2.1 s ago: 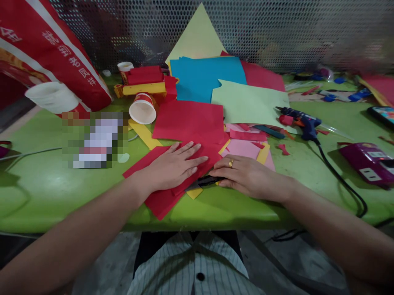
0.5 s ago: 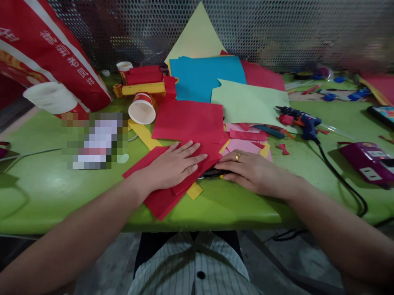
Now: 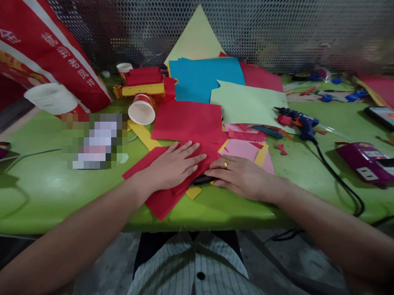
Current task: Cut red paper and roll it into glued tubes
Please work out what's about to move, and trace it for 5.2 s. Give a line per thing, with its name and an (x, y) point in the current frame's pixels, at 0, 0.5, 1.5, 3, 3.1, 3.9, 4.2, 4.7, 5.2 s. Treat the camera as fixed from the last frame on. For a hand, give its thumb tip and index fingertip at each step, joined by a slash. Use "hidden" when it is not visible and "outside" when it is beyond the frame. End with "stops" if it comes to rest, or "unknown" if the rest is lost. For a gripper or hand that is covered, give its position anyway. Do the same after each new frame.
black and yellow utility knife: (206, 179) (204, 181) (256, 131) (277, 143) stops
red paper square: (191, 166) (191, 166) (191, 166) (198, 140) (201, 129) (181, 123) (174, 111) (181, 117) (183, 124)
small red paper rectangle: hidden hidden hidden hidden hidden (231, 105) (222, 110) stops
right hand: (213, 182)/(205, 176) (212, 183)/(204, 178) (254, 134)/(248, 129) (217, 115)/(224, 124) (222, 110)/(224, 122) (243, 109)/(242, 108) (229, 116)/(232, 97) (203, 140)/(197, 139) (202, 138)/(211, 140)

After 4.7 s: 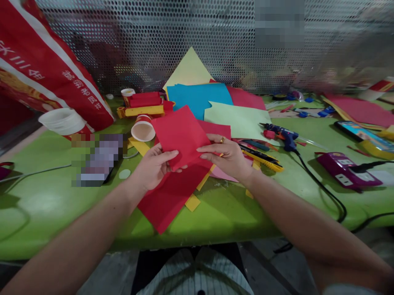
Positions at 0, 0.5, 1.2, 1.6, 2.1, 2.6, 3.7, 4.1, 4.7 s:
red paper square: (181, 137) (183, 143) (188, 148) (187, 145) (188, 140) (185, 139) (187, 135) (182, 141) (186, 141)
left hand: (181, 152)/(179, 145) (184, 157)/(186, 157) (185, 157)/(185, 153) (187, 156)/(189, 154) (188, 158)/(188, 155) (183, 157)/(182, 152) (169, 151)/(181, 151) (175, 148)/(175, 150) (180, 148)/(180, 146)
right hand: (200, 155)/(195, 154) (200, 154)/(207, 155) (197, 152)/(207, 151) (199, 149)/(206, 135) (200, 147)/(205, 145) (210, 139)/(207, 133) (202, 148)/(205, 151) (208, 148)/(203, 138) (204, 144)/(202, 147)

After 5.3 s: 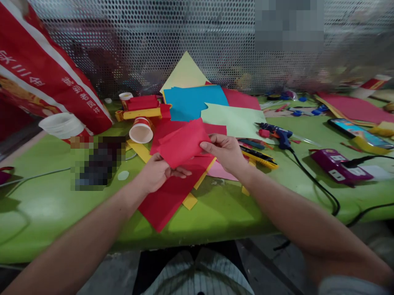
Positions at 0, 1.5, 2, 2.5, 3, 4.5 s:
red paper square: (183, 143) (187, 147) (188, 146) (183, 140) (188, 140) (174, 138)
left hand: (181, 156)/(186, 155) (187, 160)/(184, 161) (184, 159)/(183, 164) (183, 153)/(183, 155) (189, 160)/(186, 157) (176, 156)/(174, 159)
right hand: (201, 144)/(205, 151) (198, 145)/(212, 151) (201, 142)/(203, 146) (189, 154)/(190, 155) (186, 155)/(191, 159) (204, 144)/(208, 145)

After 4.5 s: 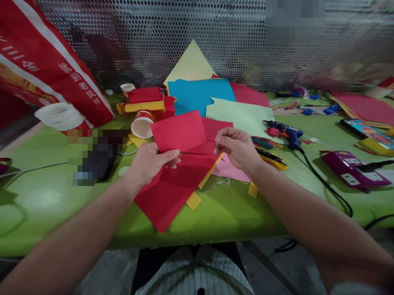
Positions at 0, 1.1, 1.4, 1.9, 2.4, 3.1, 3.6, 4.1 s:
black and yellow utility knife: (267, 156) (267, 156) (267, 156) (256, 150) (275, 137) (230, 161) (273, 108) (256, 98)
red paper square: (179, 133) (189, 151) (188, 164) (189, 168) stops
small red paper rectangle: (215, 129) (215, 129) (215, 129) (215, 129) (215, 129) (215, 129) (268, 114) (258, 92)
left hand: (181, 153)/(178, 156) (167, 147)/(168, 150) (188, 173)/(195, 175) (179, 176)/(192, 179) (181, 169)/(193, 169) (190, 170)/(199, 168) stops
right hand: (212, 141)/(215, 142) (197, 155)/(207, 158) (199, 162)/(204, 162) (261, 154)/(256, 152) (277, 148)/(269, 138) (237, 168)/(226, 157) (265, 120)/(273, 117) (247, 109)/(246, 108)

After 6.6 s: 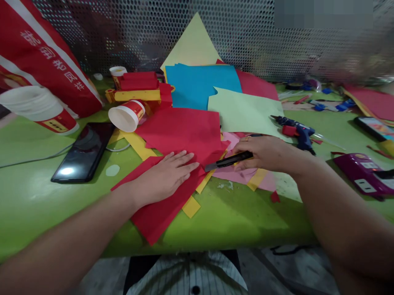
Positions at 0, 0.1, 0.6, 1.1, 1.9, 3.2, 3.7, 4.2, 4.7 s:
black and yellow utility knife: (233, 160) (232, 160) (233, 160) (225, 163) (224, 164) (223, 166) (222, 168) (217, 171) (212, 173)
right hand: (232, 166)/(232, 159) (231, 167)/(232, 160) (231, 167)/(232, 161) (224, 169)/(225, 165) (222, 170)/(227, 166) (219, 174)/(226, 167) (216, 175)/(224, 167) (212, 178)/(221, 168) (211, 181)/(220, 171)

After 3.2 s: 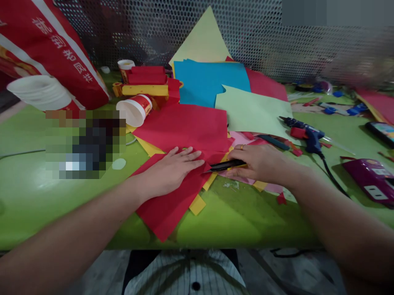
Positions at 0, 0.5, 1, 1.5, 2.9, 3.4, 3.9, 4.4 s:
black and yellow utility knife: (229, 165) (227, 166) (223, 169) (218, 171) (212, 173) (211, 174) stops
left hand: (181, 169)/(204, 163) (181, 169)/(203, 163) (181, 170)/(203, 163) (183, 170)/(204, 164) (191, 168)/(202, 159) (192, 169)/(202, 159) stops
right hand: (225, 172)/(231, 166) (221, 173)/(229, 166) (218, 176)/(226, 167) (216, 179)/(225, 170) (209, 180)/(219, 170) (208, 182)/(218, 171) stops

